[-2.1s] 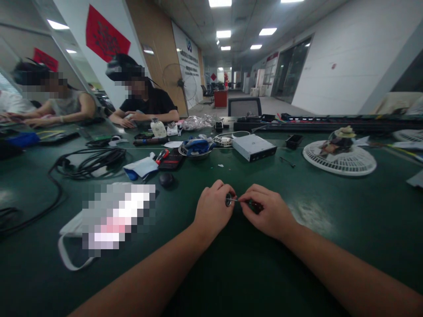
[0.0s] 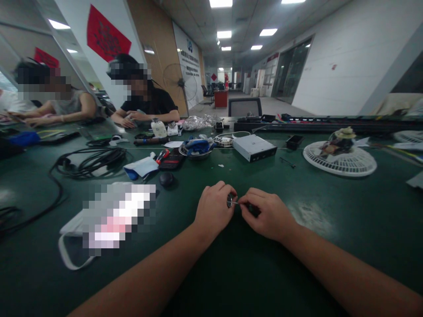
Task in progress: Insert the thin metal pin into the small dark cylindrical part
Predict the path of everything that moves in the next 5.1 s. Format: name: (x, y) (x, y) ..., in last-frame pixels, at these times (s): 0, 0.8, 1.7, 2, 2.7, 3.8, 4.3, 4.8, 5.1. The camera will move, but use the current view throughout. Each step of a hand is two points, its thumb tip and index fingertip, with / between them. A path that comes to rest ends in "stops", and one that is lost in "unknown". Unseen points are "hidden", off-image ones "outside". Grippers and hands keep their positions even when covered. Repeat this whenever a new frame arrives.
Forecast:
small dark cylindrical part: (230, 201) (230, 203) (230, 201) (230, 201) (229, 201) (235, 209) (226, 193) (228, 196) (230, 197)
thin metal pin tool with dark handle: (250, 207) (250, 205) (249, 206) (247, 206) (250, 203) (250, 207) (250, 197) (252, 202) (252, 199)
left hand: (233, 198)/(235, 197) (230, 201)/(235, 199) (229, 201)/(234, 198) (232, 202)/(235, 198) (233, 200)/(236, 199) (237, 210)/(242, 207) (227, 195)/(229, 188) (230, 196)/(234, 192) (232, 198)/(237, 193)
right hand: (244, 207)/(239, 206) (244, 204)/(240, 203) (242, 208)/(241, 208) (240, 209)/(239, 205) (243, 206)/(243, 202) (240, 208)/(246, 208) (248, 197)/(244, 194) (246, 203)/(242, 203) (247, 200)/(243, 200)

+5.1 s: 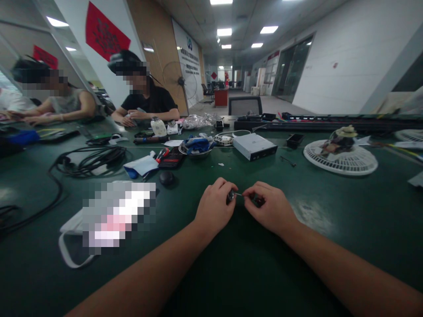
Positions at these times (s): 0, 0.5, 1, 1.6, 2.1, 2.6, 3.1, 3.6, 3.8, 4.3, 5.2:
thin metal pin tool with dark handle: (252, 198) (252, 201) (252, 202) (253, 197) (250, 202) (251, 204) (251, 205) (251, 202) (250, 206) stops
right hand: (247, 199)/(243, 199) (246, 201)/(244, 201) (247, 203)/(246, 205) (247, 196)/(243, 194) (244, 201)/(240, 200) (244, 203)/(243, 203) (243, 203)/(243, 204) (244, 201)/(244, 202) (244, 204)/(245, 206) (243, 204)/(244, 206) (242, 207)/(242, 207)

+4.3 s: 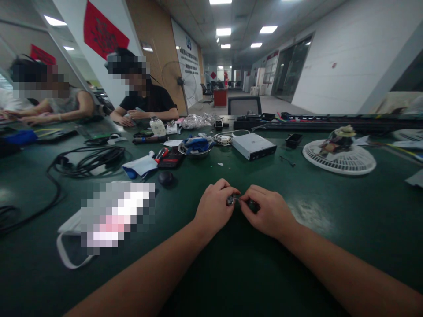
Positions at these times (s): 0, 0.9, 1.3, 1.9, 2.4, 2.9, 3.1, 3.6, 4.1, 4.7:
small dark cylindrical part: (231, 201) (232, 201) (230, 200) (225, 191) (228, 192) (235, 193) (235, 195) (236, 195) (237, 194) (226, 189)
thin metal pin tool with dark handle: (250, 204) (249, 206) (249, 206) (245, 202) (251, 194) (251, 193) (252, 193) (252, 190) (251, 191) (250, 197)
left hand: (231, 199)/(239, 195) (232, 201)/(240, 197) (230, 199)/(238, 195) (232, 191)/(231, 186) (234, 194)/(233, 187) (233, 199)/(236, 190) (236, 201)/(240, 193) (240, 201)/(245, 190) (236, 199)/(243, 190) (226, 192)/(231, 187)
right hand: (243, 204)/(243, 206) (242, 207)/(242, 207) (242, 207)/(245, 209) (239, 208)/(244, 207) (247, 197)/(241, 198) (244, 196)/(240, 193) (245, 196)/(241, 194) (244, 194)/(246, 194) (244, 193)/(246, 191) (247, 199)/(242, 197)

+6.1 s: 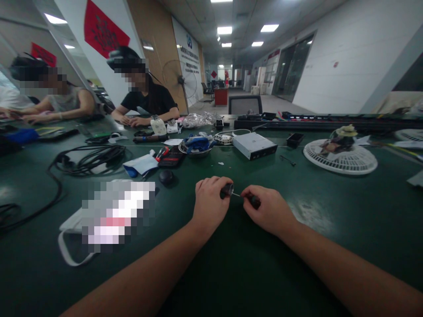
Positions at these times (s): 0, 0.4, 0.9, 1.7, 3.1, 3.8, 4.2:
small dark cylindrical part: (227, 189) (227, 191) (230, 191) (229, 191) (225, 185) (233, 195) (233, 198)
thin metal pin tool with dark handle: (250, 199) (250, 200) (252, 199) (255, 190) (246, 205) (255, 191) (254, 192)
left hand: (225, 193)/(233, 186) (226, 193)/(234, 186) (228, 194)/(237, 186) (229, 193)/(236, 184) (227, 189)/(229, 178) (237, 200)/(239, 193) (236, 200)/(242, 195)
right hand: (247, 200)/(242, 198) (247, 201)/(242, 199) (248, 201)/(242, 199) (250, 194)/(247, 196) (239, 208)/(240, 207) (246, 195)/(246, 192) (244, 198)/(245, 195)

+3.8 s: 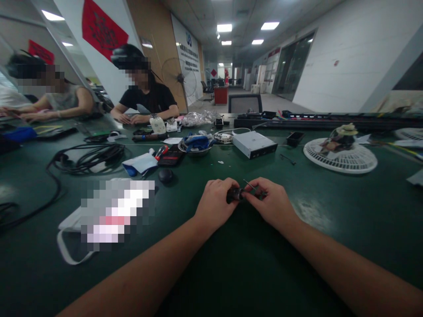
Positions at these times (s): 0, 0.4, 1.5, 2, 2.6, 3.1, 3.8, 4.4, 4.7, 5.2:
small dark cylindrical part: (233, 194) (233, 196) (223, 187) (228, 191) (226, 183) (229, 187) (236, 197) (224, 186) stops
small round dark cap: hidden hidden hidden hidden (244, 204) (244, 185) hidden hidden hidden hidden
left hand: (237, 199)/(239, 192) (236, 199)/(242, 194) (224, 191)/(228, 184) (227, 194)/(234, 188) (230, 188)/(231, 180) (232, 192)/(235, 183) (240, 203)/(246, 195) (227, 190)/(231, 182) (225, 192)/(232, 184) (225, 193)/(232, 185)
right hand: (246, 194)/(246, 191) (243, 197)/(245, 194) (248, 194)/(243, 192) (248, 196)/(242, 193) (248, 192)/(246, 190) (245, 190)/(244, 187) (244, 198)/(244, 190) (251, 191)/(247, 187) (249, 197)/(241, 194) (247, 198)/(239, 196)

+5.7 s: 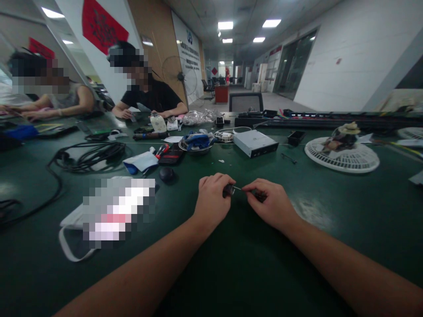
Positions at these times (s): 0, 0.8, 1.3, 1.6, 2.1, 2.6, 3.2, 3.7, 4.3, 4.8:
thin metal pin tool with dark handle: (254, 193) (252, 194) (253, 196) (253, 194) (252, 195) (251, 198) (251, 196) (252, 197) (253, 193) (245, 208)
right hand: (249, 195)/(242, 193) (249, 196)/(241, 194) (249, 196)/(242, 195) (250, 194)/(243, 193) (248, 196)/(243, 195) (246, 199)/(241, 198) (247, 197)/(242, 196) (246, 198)/(241, 197) (246, 198)/(244, 199) (238, 212)/(236, 206)

